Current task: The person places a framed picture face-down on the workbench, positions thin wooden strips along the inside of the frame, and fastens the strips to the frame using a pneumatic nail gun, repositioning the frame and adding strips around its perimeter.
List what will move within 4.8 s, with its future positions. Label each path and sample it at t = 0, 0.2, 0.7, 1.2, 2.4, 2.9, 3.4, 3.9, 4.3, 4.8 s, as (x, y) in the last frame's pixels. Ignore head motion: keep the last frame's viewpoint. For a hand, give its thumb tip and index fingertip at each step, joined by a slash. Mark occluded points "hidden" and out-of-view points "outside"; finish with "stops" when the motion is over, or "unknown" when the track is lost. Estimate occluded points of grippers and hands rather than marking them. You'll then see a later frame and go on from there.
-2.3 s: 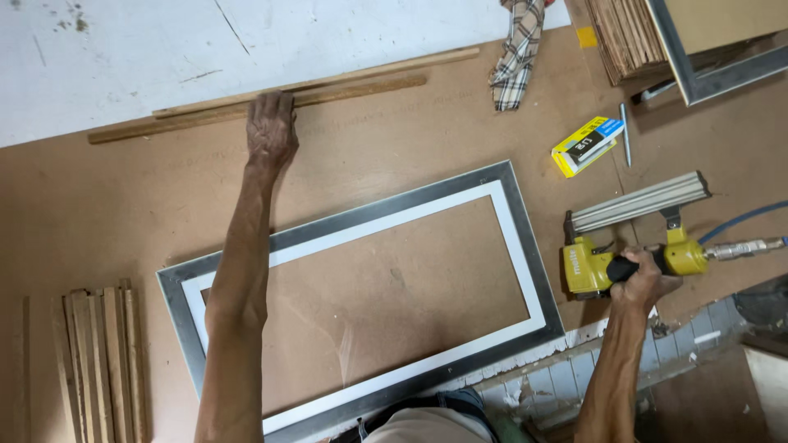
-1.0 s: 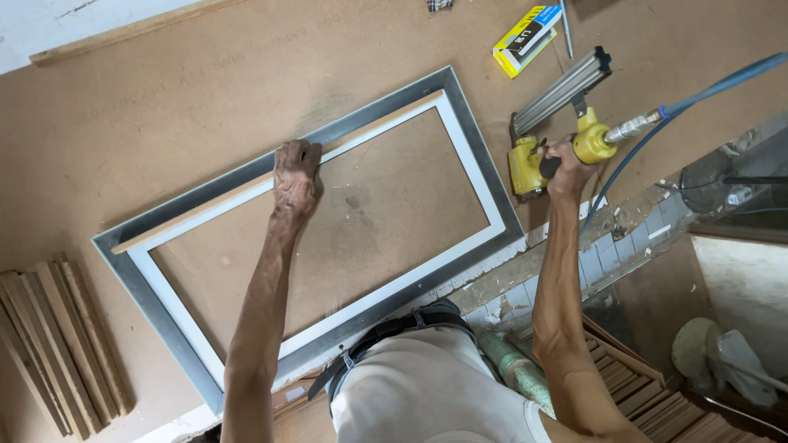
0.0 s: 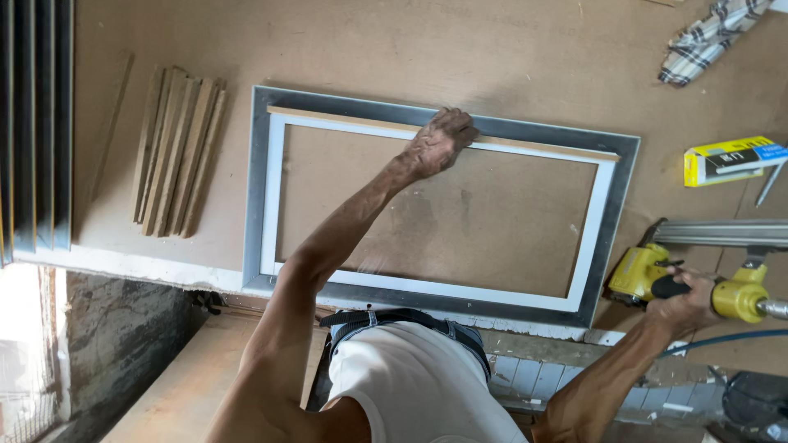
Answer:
yellow pneumatic nail gun: (696, 268) (692, 275) (688, 277) (652, 255) (598, 226) (523, 199) (512, 199) (462, 190) (400, 170) (397, 178)
long thin wooden strip: (441, 135) (438, 137) (432, 139) (423, 139) (416, 145) (420, 137) (426, 141) stops
left hand: (465, 143)/(477, 132) (479, 150)/(482, 135) (520, 155)/(524, 144) (528, 158)/(528, 151) (533, 164)/(533, 156) (441, 146)/(445, 136) (447, 144)/(449, 139) (359, 122)/(363, 109) (348, 129)/(353, 118) (352, 145)/(356, 124)
right hand: (694, 275)/(699, 279) (686, 276)/(699, 278) (670, 285)/(685, 287) (640, 270)/(654, 267) (586, 242)/(596, 241) (512, 221)/(520, 217) (501, 220)/(511, 215) (454, 211)/(463, 205) (390, 194)/(399, 185) (390, 202)/(395, 198)

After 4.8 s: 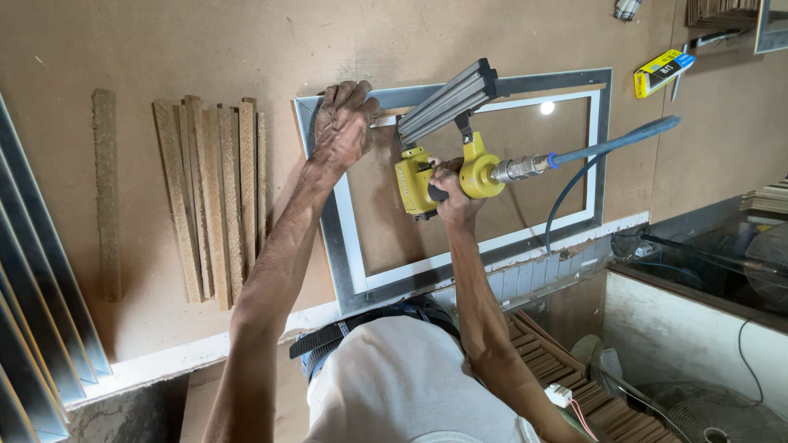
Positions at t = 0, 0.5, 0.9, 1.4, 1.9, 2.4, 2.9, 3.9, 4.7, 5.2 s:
yellow pneumatic nail gun: (446, 153) (478, 151) (471, 132) (448, 125) (451, 128) (440, 117) (389, 106) (402, 182) (402, 198) (573, 158)
dark picture frame with white mat: (465, 187) (465, 187) (465, 187) (465, 187) (465, 187) (465, 187) (465, 187) (465, 187) (465, 187) (454, 168)
long thin wooden strip: (465, 105) (464, 92) (464, 92) (464, 92) (464, 92) (464, 92) (464, 92) (464, 92) (464, 92) (458, 88)
short wooden strip: hidden hidden hidden (233, 180) (337, 221) (329, 196) (336, 184) (334, 205) (333, 212) (312, 186)
left hand: (369, 132)/(371, 109) (324, 130)/(324, 111) (249, 193)/(217, 184) (217, 181)/(201, 173) (325, 197)/(313, 181) (323, 188)/(314, 182) (334, 193)/(323, 186) (342, 234)/(327, 229) (347, 236)/(331, 237) (308, 211)/(280, 193)
right hand: (443, 177)/(451, 171) (476, 168)/(483, 154) (472, 146)/(480, 132) (450, 140)/(455, 133) (453, 145)/(457, 133) (452, 137)/(457, 133) (411, 125)/(417, 120) (425, 198)/(430, 193) (427, 211)/(431, 207) (573, 172)/(575, 165)

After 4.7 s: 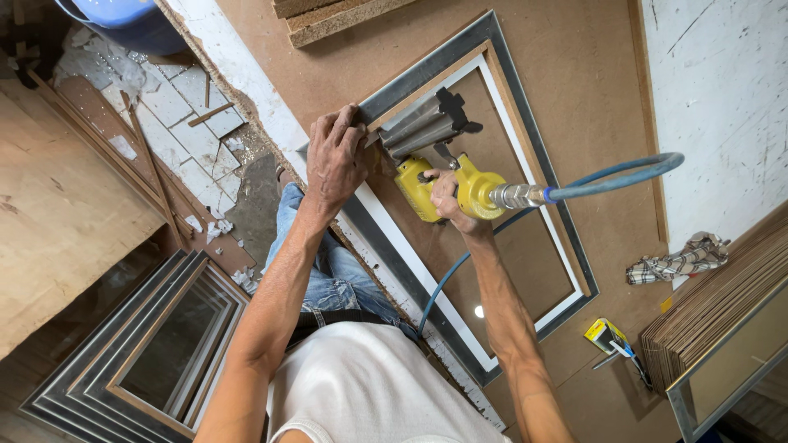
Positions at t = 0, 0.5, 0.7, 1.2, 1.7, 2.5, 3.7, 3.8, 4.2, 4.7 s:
yellow pneumatic nail gun: (441, 170) (522, 324) (526, 374) (518, 390) (525, 396) (505, 412) (520, 413) (521, 414) (520, 416) (515, 419)
dark picture frame with white mat: (458, 209) (454, 209) (434, 205) (556, 123) (600, 297) (458, 242) stops
long thin wooden strip: (540, 172) (529, 177) (518, 174) (619, 193) (578, 393) (424, 314) stops
long thin wooden strip: (646, 108) (646, 108) (646, 108) (646, 108) (637, 115) (623, 125) (488, 164) (487, 166) (490, 183) (493, 181)
short wooden strip: (404, 103) (391, 87) (371, 66) (520, 224) (693, 406) (527, 342) stops
left hand: (364, 146)/(360, 127) (364, 102)/(371, 65) (359, 86)/(364, 47) (584, 119)/(662, 76) (708, 347)/(722, 350) (641, 145)/(652, 149) (498, 173)/(511, 174) (497, 176)/(510, 176) (496, 196)/(511, 197) (503, 191)/(516, 190)
right hand: (440, 202)/(447, 202) (510, 333)/(516, 330) (518, 374)/(526, 377) (512, 390)/(525, 396) (525, 397)/(541, 402) (501, 419)/(507, 423) (517, 415)/(518, 417) (517, 416)/(517, 419) (514, 420)/(513, 423) (509, 424)/(510, 424)

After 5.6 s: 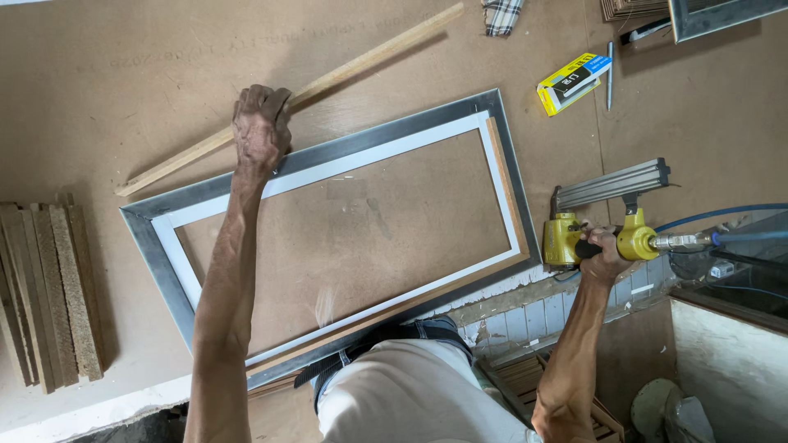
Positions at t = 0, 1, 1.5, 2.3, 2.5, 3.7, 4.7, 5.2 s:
long thin wooden strip: (288, 102) (291, 139) (291, 141) (286, 127) (279, 145) (263, 107) (261, 98) (246, 102)
left hand: (287, 109)/(287, 96) (305, 144)/(298, 133) (354, 86)/(360, 87) (351, 111)/(347, 84) (331, 131)/(346, 82) (298, 101)/(299, 63) (313, 98)/(283, 24) (278, 86)/(270, 37)
right hand: (604, 233)/(613, 226) (603, 230)/(617, 222) (603, 234)/(610, 235) (604, 232)/(615, 229) (603, 234)/(619, 231) (600, 231)/(629, 211) stops

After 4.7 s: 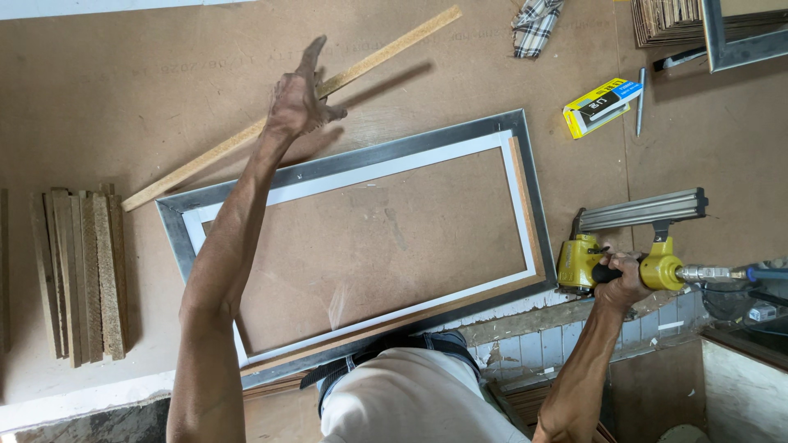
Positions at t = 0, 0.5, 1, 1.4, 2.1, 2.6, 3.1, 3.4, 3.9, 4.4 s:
yellow pneumatic nail gun: (625, 249) (627, 249) (627, 249) (628, 249) (627, 244) (633, 238) (626, 238) (626, 245) (613, 246) (613, 236)
long thin wooden strip: (293, 108) (279, 111) (273, 109) (262, 112) (253, 135) (384, 158) (355, 162) (337, 175) (342, 172) (337, 179)
left hand: (342, 110)/(320, 40) (310, 98)/(307, 51) (317, 85)/(307, 76) (307, 91)/(298, 26) (283, 131)/(282, 117) (401, 162)/(416, 143) (380, 160)/(390, 145) (380, 167)/(387, 157) (384, 169)/(387, 153) (422, 163)/(421, 154)
right hand: (624, 260)/(647, 247) (624, 257)/(650, 245) (624, 258)/(640, 253) (623, 258)/(636, 256) (624, 253)/(644, 247) (629, 243)/(636, 247) (631, 239)/(636, 243) (628, 252)/(641, 251) (603, 257)/(612, 255) (603, 257)/(621, 248)

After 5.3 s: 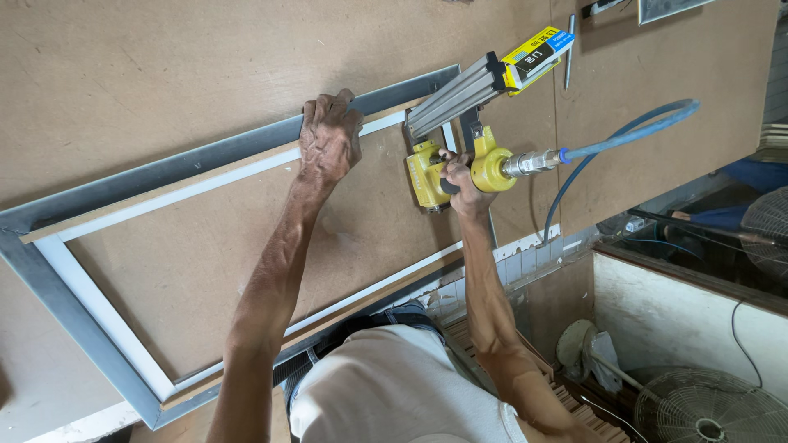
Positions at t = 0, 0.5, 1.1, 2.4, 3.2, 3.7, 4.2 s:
yellow pneumatic nail gun: (458, 150) (432, 162) (376, 177) (372, 186) (271, 215) (248, 222) (254, 226)
long thin wooden strip: (252, 159) (246, 160) (256, 153) (262, 158) (270, 145) (260, 153) (263, 151)
left hand: (355, 126)/(357, 120) (346, 129)/(346, 117) (279, 147)/(279, 137) (288, 154)/(286, 147) (137, 194)/(132, 181) (176, 196)/(154, 180) (159, 198)/(154, 180)
right hand: (455, 170)/(462, 165) (430, 187)/(436, 180) (375, 202)/(381, 188) (373, 214)/(376, 206) (273, 242)/(278, 240) (255, 250)/(255, 239) (261, 257)/(261, 247)

